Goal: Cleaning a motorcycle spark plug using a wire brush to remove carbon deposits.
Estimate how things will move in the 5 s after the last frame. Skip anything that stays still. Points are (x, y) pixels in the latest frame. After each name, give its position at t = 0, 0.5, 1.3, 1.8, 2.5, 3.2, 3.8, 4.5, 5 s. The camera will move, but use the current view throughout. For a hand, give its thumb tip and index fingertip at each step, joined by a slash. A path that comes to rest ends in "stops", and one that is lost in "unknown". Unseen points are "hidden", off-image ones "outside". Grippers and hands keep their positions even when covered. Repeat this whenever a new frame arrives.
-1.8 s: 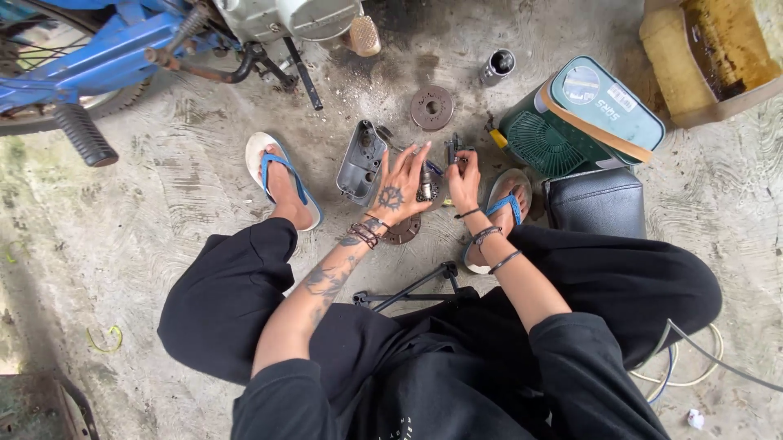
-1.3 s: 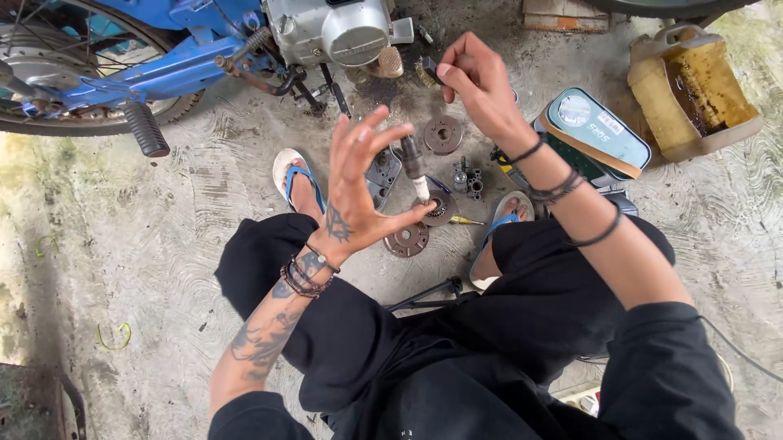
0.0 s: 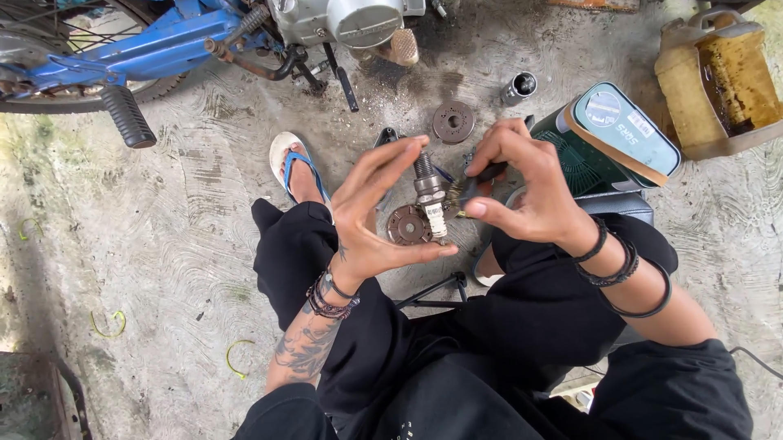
spark plug: (431, 196) (453, 201) (455, 176) (449, 188) (455, 198) (447, 198) (449, 204) (444, 197) (452, 200)
black-handled brass wire brush: (471, 188) (487, 216) (497, 172) (474, 180) (482, 192) (485, 177) (503, 184) (464, 209) (475, 207)
left hand: (460, 249)/(417, 142) (439, 220)/(454, 179) (447, 198)/(449, 188) (452, 213)/(432, 208) (451, 223)/(439, 225) (447, 195)/(435, 198) (452, 207)/(432, 212) (449, 214)/(427, 215) (453, 221)/(437, 212)
right hand: (464, 211)/(467, 171) (450, 207)/(450, 174) (491, 177)/(493, 157) (481, 186)/(483, 173) (492, 191)/(492, 176) (494, 182)/(496, 166) (513, 188)/(512, 168) (475, 209)/(472, 194) (484, 206)/(482, 193)

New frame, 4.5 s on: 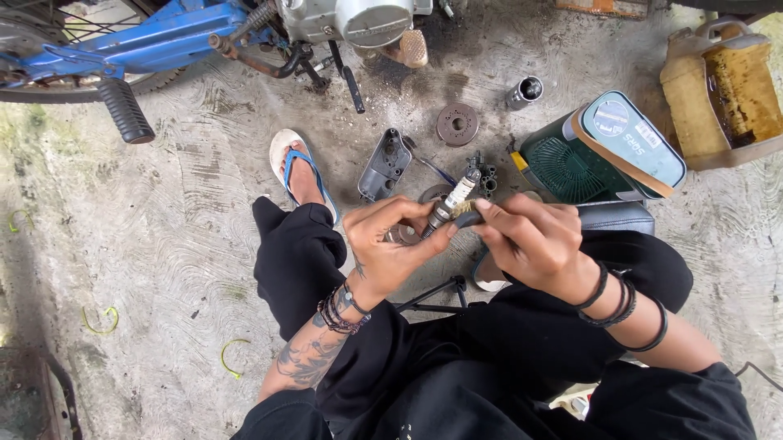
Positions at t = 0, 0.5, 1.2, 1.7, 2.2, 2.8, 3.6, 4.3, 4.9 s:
spark plug: (450, 203) (458, 206) (455, 209) (458, 205) (466, 211) (467, 215) (461, 205) (475, 223) (475, 231)
black-handled brass wire brush: (470, 215) (481, 213) (494, 194) (493, 191) (484, 215) (480, 236) (525, 181) (491, 244) (501, 226)
left hand: (455, 220)/(433, 220) (459, 227)/(442, 218) (455, 232)/(436, 225) (450, 208)/(441, 210) (457, 234)/(452, 229) (457, 236)/(457, 236) (456, 228)/(466, 203) (472, 242)/(477, 206) (469, 247)/(476, 214)
right hand: (481, 216)/(478, 200) (491, 213)/(489, 199) (503, 199)/(502, 185) (502, 199)/(501, 183) (502, 212)/(496, 201) (496, 233)/(491, 217) (527, 200)/(524, 157) (471, 276)/(505, 228) (481, 256)/(520, 212)

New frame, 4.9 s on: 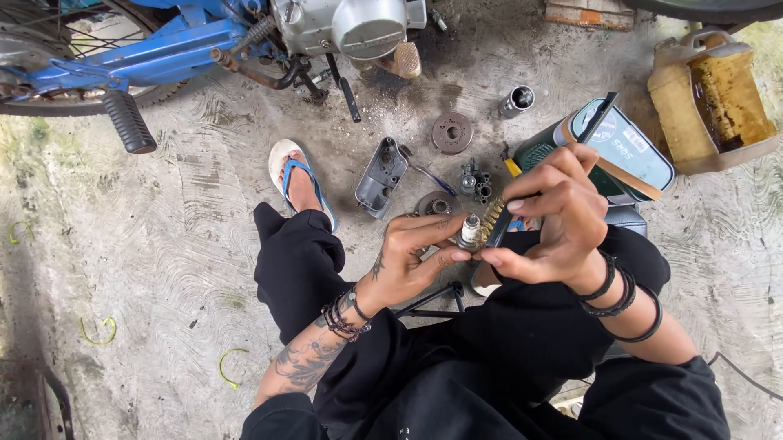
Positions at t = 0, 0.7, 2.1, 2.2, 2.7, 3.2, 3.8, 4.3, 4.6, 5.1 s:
spark plug: (470, 232) (474, 248) (457, 236) (456, 231) (448, 221) (460, 235) (456, 212) (458, 210) (457, 219) (447, 232)
black-handled brass wire brush: (494, 226) (496, 252) (481, 242) (482, 233) (465, 233) (498, 187) (480, 227) (484, 205) (486, 218) (465, 249)
left hand: (464, 248)/(470, 215) (473, 275)/(476, 240) (470, 256)/(446, 241) (466, 244)/(439, 239) (458, 228)/(433, 228) (466, 243)/(442, 236) (469, 229)/(461, 195) (464, 223)/(462, 171) (470, 233)/(468, 209) (471, 227)/(454, 229)
right hand: (475, 255)/(512, 213) (478, 285)/(511, 239) (459, 271)/(492, 230) (462, 263)/(494, 222) (444, 258)/(477, 226) (483, 214)/(518, 181) (471, 259)/(489, 201) (467, 230)/(495, 186) (466, 248)/(497, 202) (446, 277)/(478, 240)

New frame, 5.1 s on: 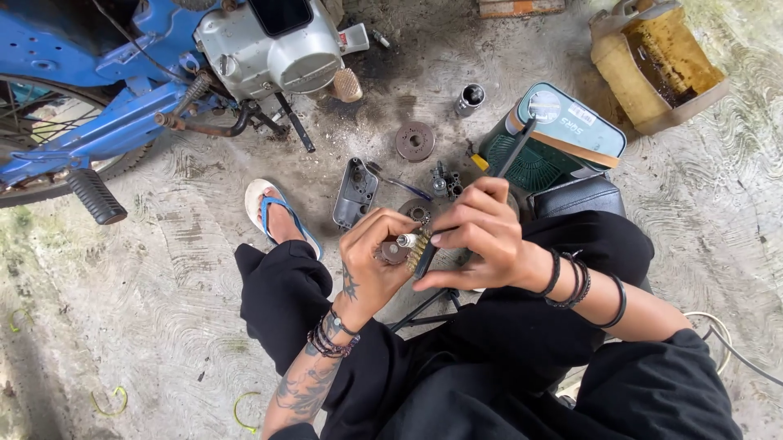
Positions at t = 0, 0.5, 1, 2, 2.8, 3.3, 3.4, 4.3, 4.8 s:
spark plug: (407, 241) (415, 225) (414, 233) (402, 201) (426, 214) (426, 216) (425, 215) (430, 226) (442, 244)
black-handled brass wire brush: (423, 254) (427, 245) (432, 232) (462, 190) (444, 214) (443, 217) (444, 212) (452, 206) (459, 209)
left hand: (429, 232)/(414, 237) (424, 228)/(402, 234) (426, 237)/(405, 233) (387, 207)/(426, 192) (436, 236)/(419, 225) (434, 238)/(417, 231) (434, 235)/(416, 230) (439, 244)/(421, 237) (440, 265)/(435, 245)
right hand: (409, 285)/(435, 244) (410, 275)/(435, 234) (415, 261)/(444, 220) (466, 193)/(450, 179) (437, 237)/(453, 201) (437, 241)/(449, 204) (438, 234)/(451, 202) (447, 233)/(458, 199) (463, 231)/(462, 197)

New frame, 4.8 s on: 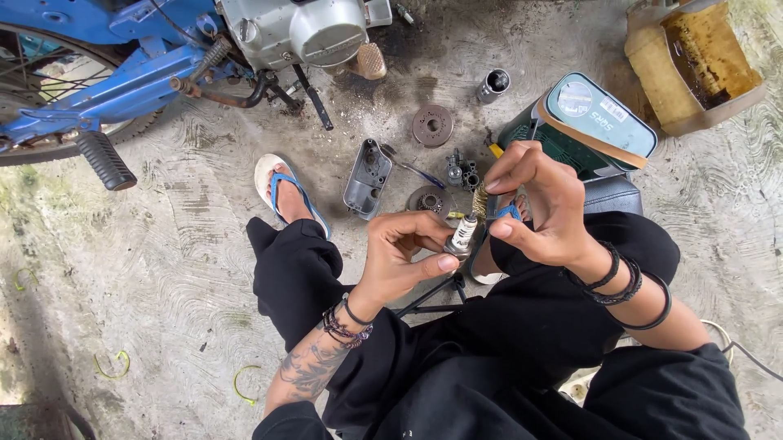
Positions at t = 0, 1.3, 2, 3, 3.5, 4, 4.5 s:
spark plug: (461, 238) (450, 189) (448, 204) (449, 227) stops
black-handled brass wire brush: (486, 204) (461, 219) (470, 227) (472, 237) (467, 249) (464, 242) (470, 235)
left hand: (458, 261)/(454, 239) (442, 210)/(445, 172) (452, 227)/(441, 203) (457, 246)/(441, 220) (459, 247)/(444, 220) (453, 245)/(438, 218) (455, 245)/(437, 219)
right hand: (489, 228)/(489, 192) (452, 243)/(468, 202) (455, 258)/(478, 215) (467, 269)/(480, 219) (456, 286)/(469, 237) (457, 280)/(470, 231) (463, 264)/(476, 216)

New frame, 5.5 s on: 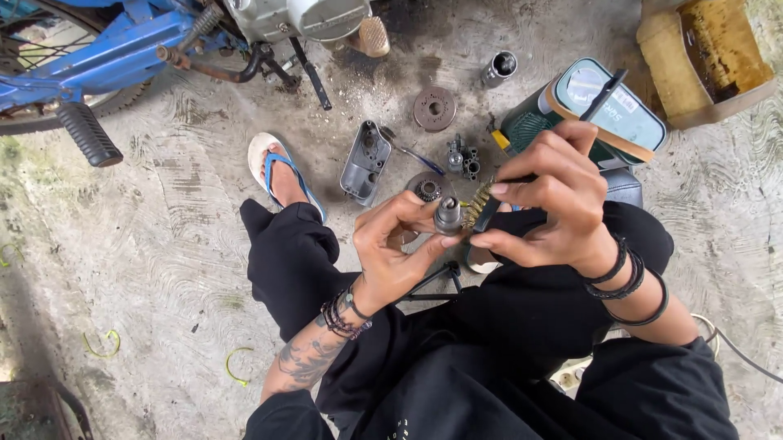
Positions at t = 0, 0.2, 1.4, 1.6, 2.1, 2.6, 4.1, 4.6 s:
spark plug: (448, 214) (451, 213) (453, 206) (451, 207) (449, 214) (450, 212) (455, 218) (444, 195)
black-handled brass wire brush: (483, 209) (476, 226) (472, 238) (474, 231) (478, 222) (484, 208) (512, 190) (471, 209)
left hand: (456, 240)/(441, 214) (456, 238)/(443, 213) (456, 233)/(445, 186) (456, 236)/(446, 187) (453, 239)/(445, 190) (451, 239)/(447, 189) (465, 253)/(444, 178) (463, 231)/(438, 173)
right hand: (466, 232)/(503, 202) (461, 258)/(490, 220) (459, 261)/(488, 229) (463, 256)/(491, 220) (468, 242)/(498, 214) (472, 226)/(498, 205) (512, 212)/(532, 176) (456, 237)/(484, 203)

